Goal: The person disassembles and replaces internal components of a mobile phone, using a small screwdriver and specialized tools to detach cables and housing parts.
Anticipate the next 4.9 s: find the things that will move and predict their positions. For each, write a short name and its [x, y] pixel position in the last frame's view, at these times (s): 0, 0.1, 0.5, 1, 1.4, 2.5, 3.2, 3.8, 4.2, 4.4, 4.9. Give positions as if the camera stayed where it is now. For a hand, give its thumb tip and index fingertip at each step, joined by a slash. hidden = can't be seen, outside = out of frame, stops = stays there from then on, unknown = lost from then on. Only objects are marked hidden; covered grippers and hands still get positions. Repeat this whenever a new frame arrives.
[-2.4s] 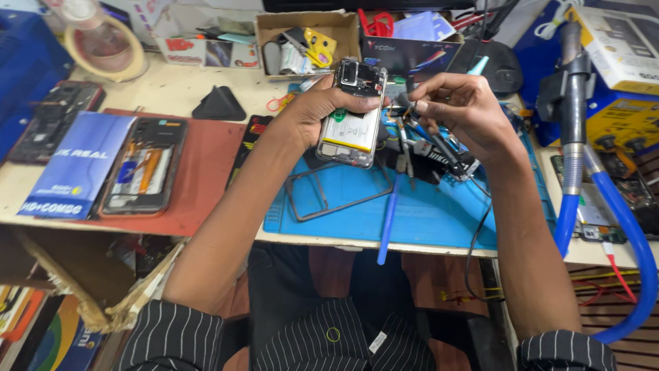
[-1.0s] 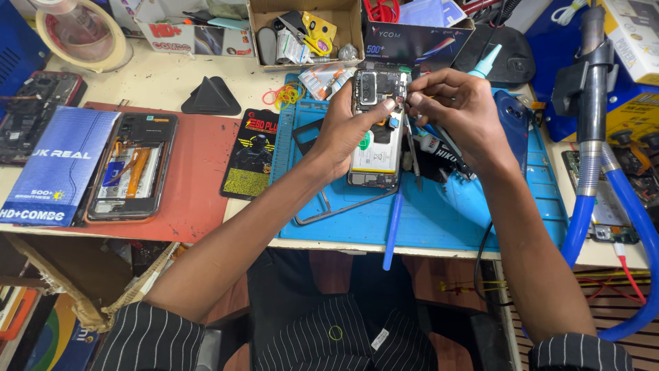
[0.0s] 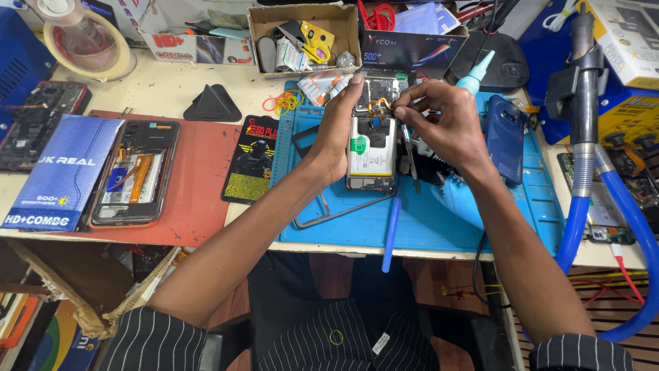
opened phone with exposed white battery: [373, 134] [373, 134] [374, 138] [371, 136] [369, 135] [333, 134] [342, 147] stops
small rectangular camera lens cover: [362, 94] [362, 94] [360, 96] [359, 99] [359, 98] [328, 89] [332, 105] stops
left hand: [357, 77]/[380, 87] [360, 78]/[380, 88] [381, 98]/[383, 95] [385, 106]/[383, 95] [388, 105]/[386, 95] [360, 107]/[354, 87] [350, 129]/[351, 98] [356, 125]/[349, 90] [361, 120]/[347, 85] [360, 123]/[348, 86] [353, 120]/[350, 87]
right hand: [399, 113]/[402, 104] [397, 110]/[403, 104] [395, 109]/[403, 102] [404, 105]/[403, 91] [398, 109]/[403, 87] [366, 104]/[376, 85] [371, 120]/[376, 103] [372, 117]/[379, 96] stops

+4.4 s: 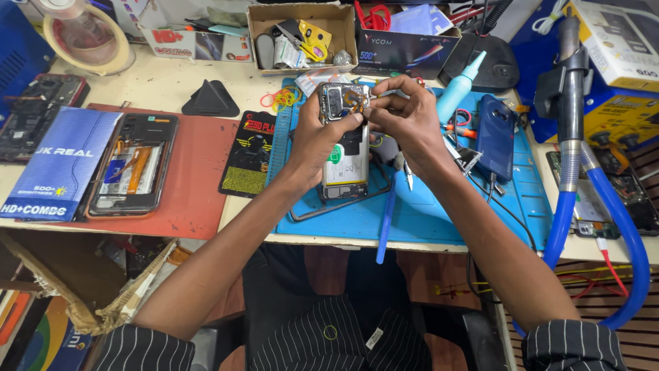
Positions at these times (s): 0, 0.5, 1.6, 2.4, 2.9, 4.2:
opened phone with exposed white battery: [345, 140] [347, 141] [346, 140] [299, 127] [308, 138] [351, 139]
left hand: [360, 116]/[349, 80] [354, 113]/[351, 81] [358, 102]/[360, 92] [296, 81]/[309, 83] [307, 90]/[320, 91] [366, 124]/[365, 89]
right hand: [371, 111]/[378, 93] [373, 110]/[379, 90] [374, 107]/[380, 88] [385, 146]/[369, 123] [373, 155]/[369, 143] [391, 111]/[388, 100]

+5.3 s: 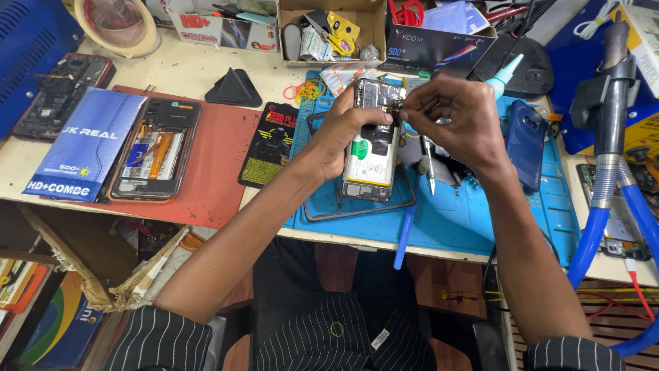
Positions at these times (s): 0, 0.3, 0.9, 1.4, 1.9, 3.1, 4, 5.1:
opened phone with exposed white battery: [373, 140] [374, 141] [373, 141] [372, 140] [374, 140] [371, 139] [372, 135] [356, 127]
small rectangular camera lens cover: [368, 96] [365, 94] [364, 95] [363, 95] [367, 96] [356, 95] [360, 98] [327, 86]
left hand: [386, 119]/[385, 91] [383, 116]/[385, 97] [382, 117]/[384, 98] [380, 115]/[381, 95] [386, 118]/[382, 82] [376, 106]/[373, 76] [390, 112]/[373, 78] [372, 97]/[358, 73]

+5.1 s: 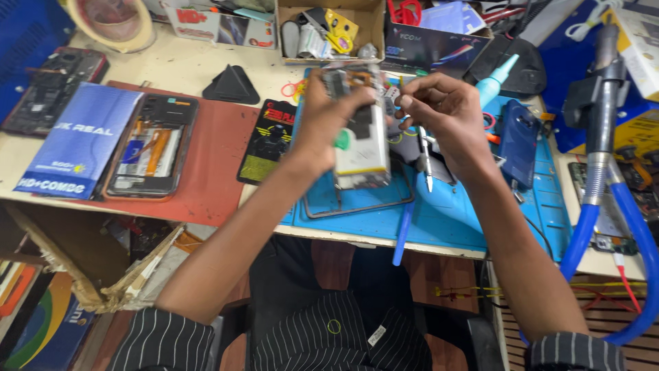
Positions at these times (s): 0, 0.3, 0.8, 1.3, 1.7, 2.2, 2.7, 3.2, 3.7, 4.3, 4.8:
opened phone with exposed white battery: [357, 126] [336, 127] [290, 136] [298, 151] [299, 154] [302, 155] [304, 156] [375, 150] stops
small rectangular camera lens cover: [329, 85] [319, 82] [276, 89] [286, 106] [290, 107] [293, 108] [294, 110] [364, 105] stops
left hand: [374, 96]/[360, 72] [350, 94]/[357, 81] [305, 104]/[316, 96] [314, 124]/[323, 111] [316, 128]/[320, 110] [320, 130]/[322, 113] [322, 129]/[324, 115] [394, 121]/[399, 118] [395, 123]/[403, 119] [389, 114]/[399, 121] [392, 113]/[400, 117]
right hand: [404, 101]/[404, 94] [409, 116]/[405, 108] [392, 146]/[391, 128] [372, 162]/[366, 153] [369, 160]/[361, 146] [360, 152]/[359, 145] [351, 158]/[355, 151] [407, 124]/[414, 119] [418, 114]/[422, 112] [403, 130]/[408, 122] [408, 132]/[407, 124]

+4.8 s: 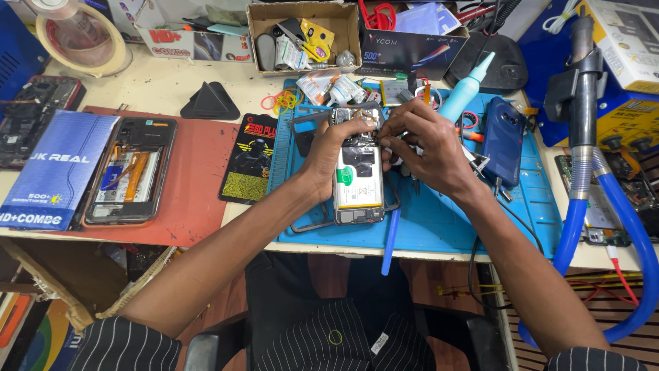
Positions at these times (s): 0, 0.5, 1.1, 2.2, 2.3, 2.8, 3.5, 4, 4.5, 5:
opened phone with exposed white battery: [357, 165] [356, 166] [356, 168] [356, 169] [356, 168] [357, 166] [359, 189] [358, 189] [358, 190] [352, 182]
small orange screwdriver: [467, 134] [467, 134] [467, 134] [467, 134] [467, 134] [467, 134] [467, 134] [467, 134] [448, 130] [489, 82]
left hand: [370, 125]/[380, 127] [371, 126]/[380, 126] [366, 120]/[382, 135] [364, 122]/[375, 132] [365, 123]/[377, 135] [366, 121]/[377, 134] [380, 141]/[388, 159] [378, 143]/[389, 164] [378, 143]/[388, 159] [369, 132]/[379, 148]
right hand: [388, 141]/[387, 133] [387, 144]/[381, 135] [387, 143]/[381, 132] [449, 112]/[438, 102] [440, 120]/[433, 109] [466, 114]/[451, 106] [473, 138]/[466, 130] [474, 134]/[466, 130] [458, 134]/[440, 124] [493, 77]/[495, 72]

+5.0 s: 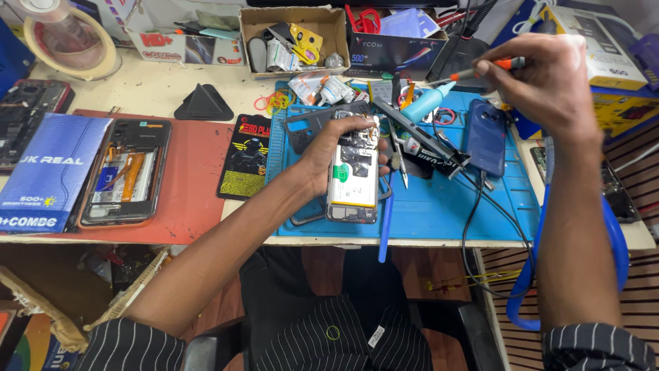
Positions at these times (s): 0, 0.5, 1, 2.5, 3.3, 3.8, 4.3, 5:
opened phone with exposed white battery: [354, 168] [342, 155] [341, 149] [340, 150] [344, 153] [343, 154] [347, 153] [352, 157]
small orange screwdriver: [480, 70] [400, 95] [399, 109] [399, 104] [408, 109] [402, 113] [434, 97] [413, 117]
small rectangular camera lens cover: hidden hidden hidden hidden [336, 112] [336, 114] [340, 111] [335, 218]
left hand: [370, 119]/[379, 136] [355, 107]/[360, 113] [351, 98]/[364, 115] [350, 97]/[364, 112] [314, 77]/[362, 116] [306, 78]/[361, 117] [315, 77]/[371, 111] [337, 81]/[378, 111]
right hand: [483, 65]/[484, 62] [394, 102]/[390, 89] [397, 116]/[390, 104] [393, 111]/[387, 77] [392, 113]/[384, 76] [393, 116]/[386, 79] [426, 97]/[429, 82] [378, 115]/[376, 85]

